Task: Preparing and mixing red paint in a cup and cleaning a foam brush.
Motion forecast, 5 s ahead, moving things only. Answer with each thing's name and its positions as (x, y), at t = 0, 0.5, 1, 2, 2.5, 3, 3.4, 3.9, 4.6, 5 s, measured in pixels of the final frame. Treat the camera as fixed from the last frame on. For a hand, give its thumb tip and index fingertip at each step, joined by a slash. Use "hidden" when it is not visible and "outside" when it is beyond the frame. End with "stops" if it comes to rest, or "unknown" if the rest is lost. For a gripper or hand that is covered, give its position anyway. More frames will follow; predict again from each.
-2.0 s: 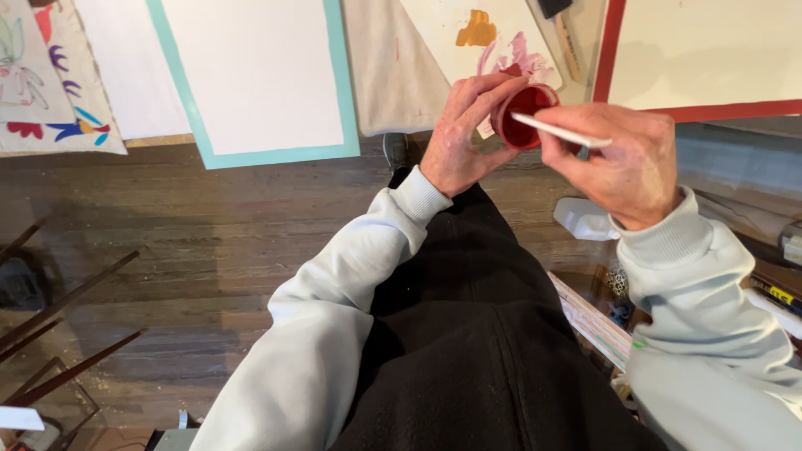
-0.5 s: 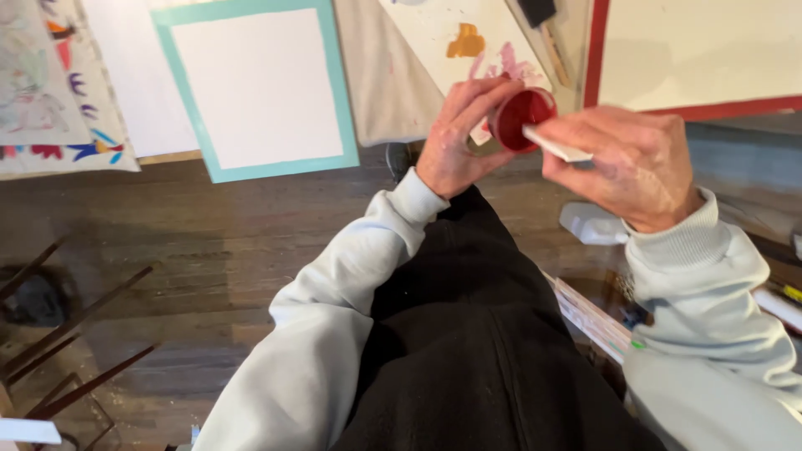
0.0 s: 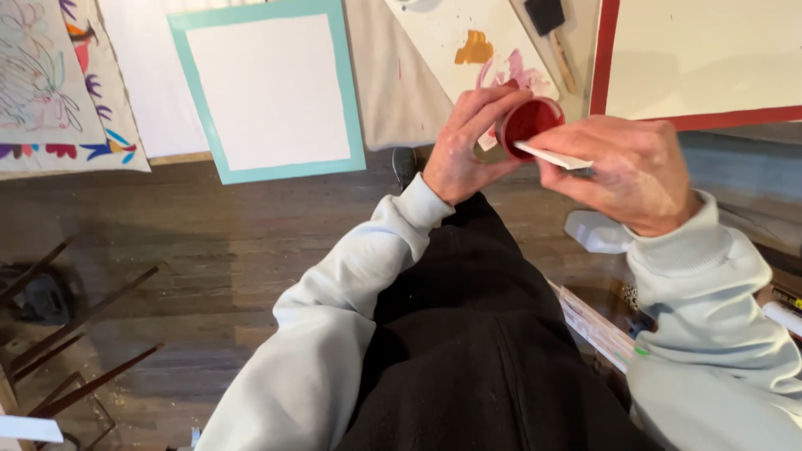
small clear cup of red paint: (530, 128) (524, 126) (524, 126) (512, 121) (518, 124) (529, 129) (515, 123) (520, 124) (528, 128) (514, 127)
flat white stir stick with red tip: (548, 154) (538, 144) (546, 137) (549, 136) (554, 148) (545, 159) (548, 148) (545, 162) (564, 143) (550, 145)
right hand: (550, 148)/(539, 131) (527, 160)/(519, 136) (537, 159)/(526, 133) (538, 146)/(528, 116) (547, 134)/(533, 116) (543, 157)/(528, 137) (541, 143)/(529, 119) (540, 154)/(528, 130) (557, 151)/(543, 133) (545, 135)/(535, 120)

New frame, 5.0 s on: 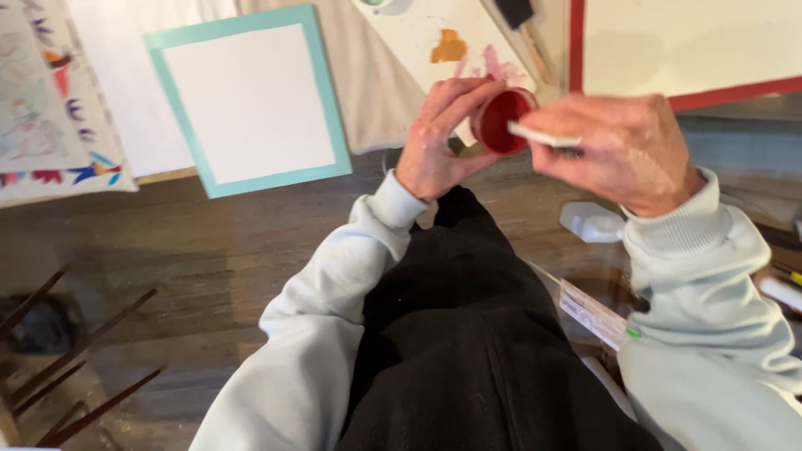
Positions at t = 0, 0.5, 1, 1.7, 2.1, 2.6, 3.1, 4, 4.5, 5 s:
small clear cup of red paint: (504, 120) (506, 117) (500, 125) (494, 119) (494, 120) (490, 104) (508, 92) (494, 109) (495, 103) (502, 106)
flat white stir stick with red tip: (539, 135) (526, 140) (523, 134) (526, 125) (512, 134) (568, 102) (566, 96) (550, 174) (584, 145) (583, 131)
left hand: (505, 152)/(504, 81) (500, 151)/(498, 80) (496, 155)/(498, 83) (495, 154)/(498, 81) (485, 149)/(485, 82) (486, 139)/(488, 69) (499, 129)/(499, 62) (492, 143)/(497, 69) (488, 141)/(493, 67) (491, 142)/(500, 67)
right hand: (533, 125)/(522, 111) (519, 137)/(505, 119) (514, 147)/(504, 125) (517, 134)/(512, 115) (504, 138)/(492, 120) (552, 104)/(551, 97) (551, 92)/(554, 80) (568, 170)/(540, 149) (547, 153)/(554, 135) (575, 129)/(578, 116)

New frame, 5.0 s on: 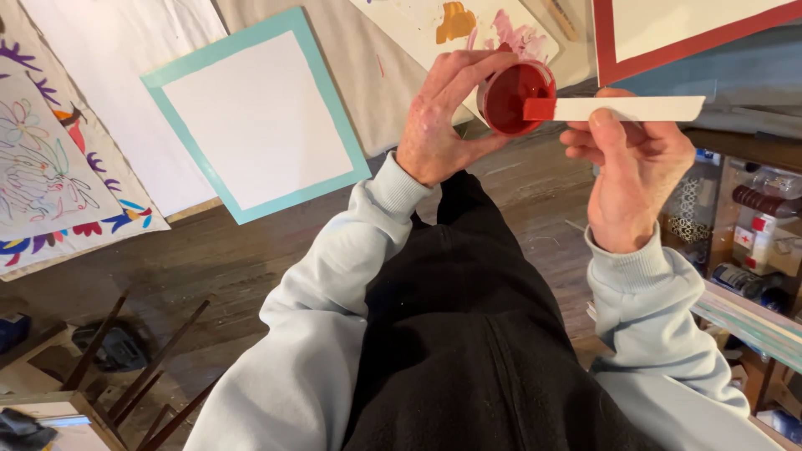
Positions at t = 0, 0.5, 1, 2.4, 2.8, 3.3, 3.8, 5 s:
flat white stir stick with red tip: (613, 109) (645, 97) (569, 159) (657, 130) (635, 113) (659, 140) (580, 174) (661, 154)
left hand: (508, 135)/(509, 58) (501, 131)/(500, 54) (510, 130)/(503, 44) (513, 133)/(514, 45) (510, 134)/(519, 50) (511, 136)/(514, 52) (512, 139)/(512, 50) (512, 136)/(508, 39)
right hand: (603, 109)/(604, 92) (624, 104)/(622, 92) (577, 162)/(574, 147) (624, 133)/(622, 113) (623, 109)/(616, 97) (643, 122)/(647, 98) (578, 171)/(573, 158) (619, 163)/(641, 136)

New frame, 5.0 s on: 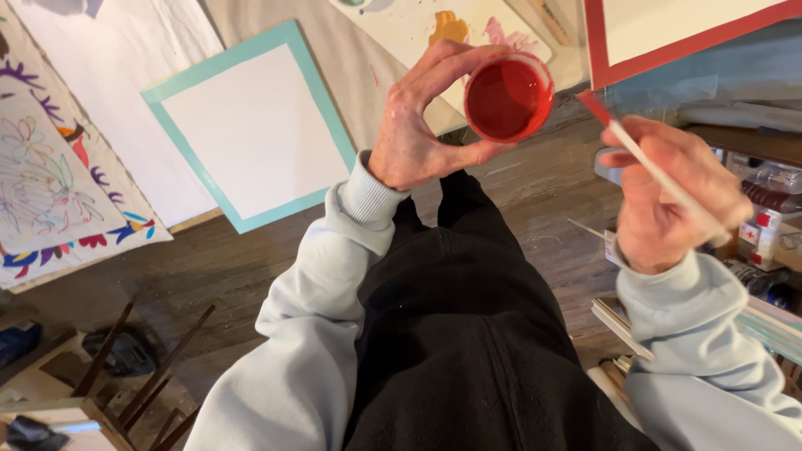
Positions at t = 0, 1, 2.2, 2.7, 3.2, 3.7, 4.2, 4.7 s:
small clear cup of red paint: (508, 98) (498, 103) (505, 107) (500, 100) (444, 88) (467, 66) (477, 68) (476, 71)
flat white stir stick with red tip: (653, 167) (661, 129) (634, 156) (595, 169) (618, 82) (584, 163) (562, 190) (552, 194)
left hand: (507, 148)/(500, 56) (495, 145)/(490, 59) (500, 145)/(498, 57) (497, 140)/(491, 55) (449, 123)/(436, 52) (462, 97)/(475, 36) (459, 94)/(496, 43) (459, 95)/(506, 47)
right hand: (612, 175)/(633, 149) (649, 126)/(640, 116) (614, 161)/(627, 128) (576, 175)/(588, 158) (599, 85)/(609, 76) (575, 164)/(587, 163) (551, 190)/(563, 188) (542, 195)/(554, 192)

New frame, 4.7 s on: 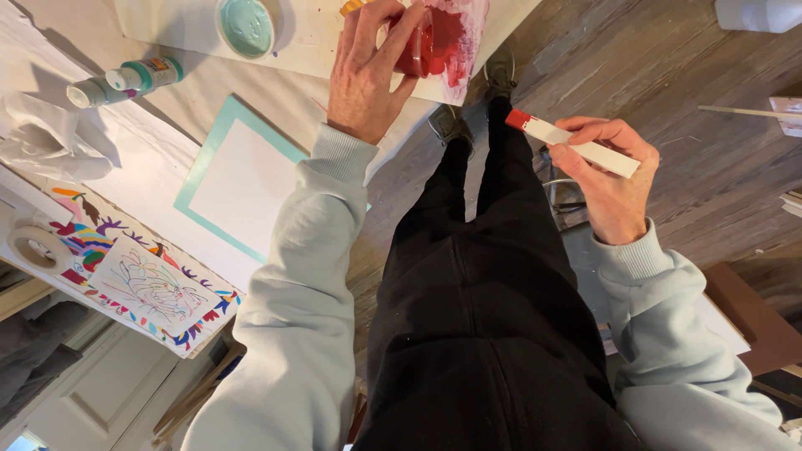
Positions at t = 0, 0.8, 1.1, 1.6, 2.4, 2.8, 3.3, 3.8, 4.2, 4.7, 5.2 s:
flat white stir stick with red tip: (571, 143) (568, 141) (566, 142) (564, 139) (561, 140) (557, 137) (553, 130) (552, 106) (524, 42) (500, 37) (499, 55)
left hand: (413, 76)/(420, 3) (415, 72)/outside (414, 72)/(422, 1) (413, 74)/outside (414, 78)/(426, 0) (414, 78)/(424, 1) (412, 78)/outside (412, 78)/(397, 2) (410, 78)/(384, 9) (416, 81)/(384, 11) (415, 76)/(377, 6)
right hand: (558, 149)/(573, 140) (553, 150)/(567, 138) (551, 150)/(565, 139) (549, 149)/(564, 140) (546, 151)/(562, 139) (544, 147)/(556, 133) (539, 143)/(552, 127) (539, 121)/(549, 102) (522, 41)/(522, 36) (501, 33)/(498, 34) (503, 49)/(498, 52)

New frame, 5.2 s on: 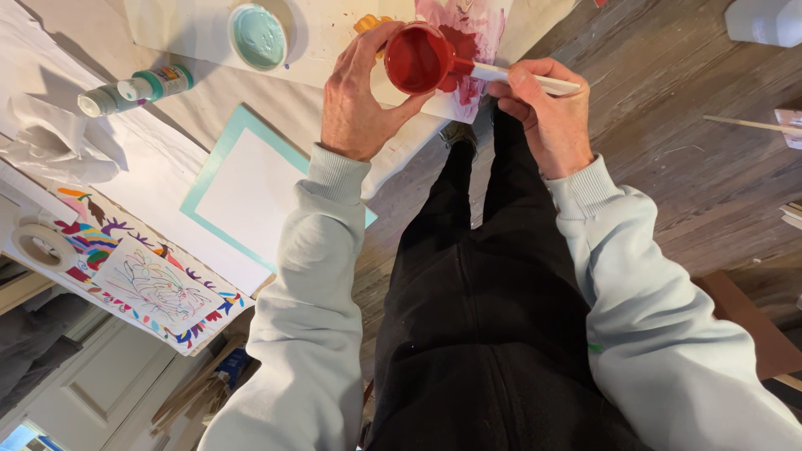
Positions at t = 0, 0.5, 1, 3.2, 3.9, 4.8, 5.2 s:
small clear cup of red paint: (417, 59) (422, 64) (425, 70) (395, 82) (395, 83) (388, 77) (402, 76)
flat white stir stick with red tip: (514, 76) (502, 97) (484, 120) (396, 2) stops
black foam brush with wooden handle: hidden hidden hidden hidden (538, 17) outside outside
left hand: (429, 93)/(394, 25) (434, 96)/(399, 30) (438, 106)/(400, 37) (421, 109)/(369, 53) (420, 116)/(363, 51) (415, 111)/(356, 47) (429, 114)/(369, 45)
right hand: (518, 71)/(513, 72) (500, 96)/(504, 78) (480, 125)/(480, 108) outside (565, 8)/outside outside outside

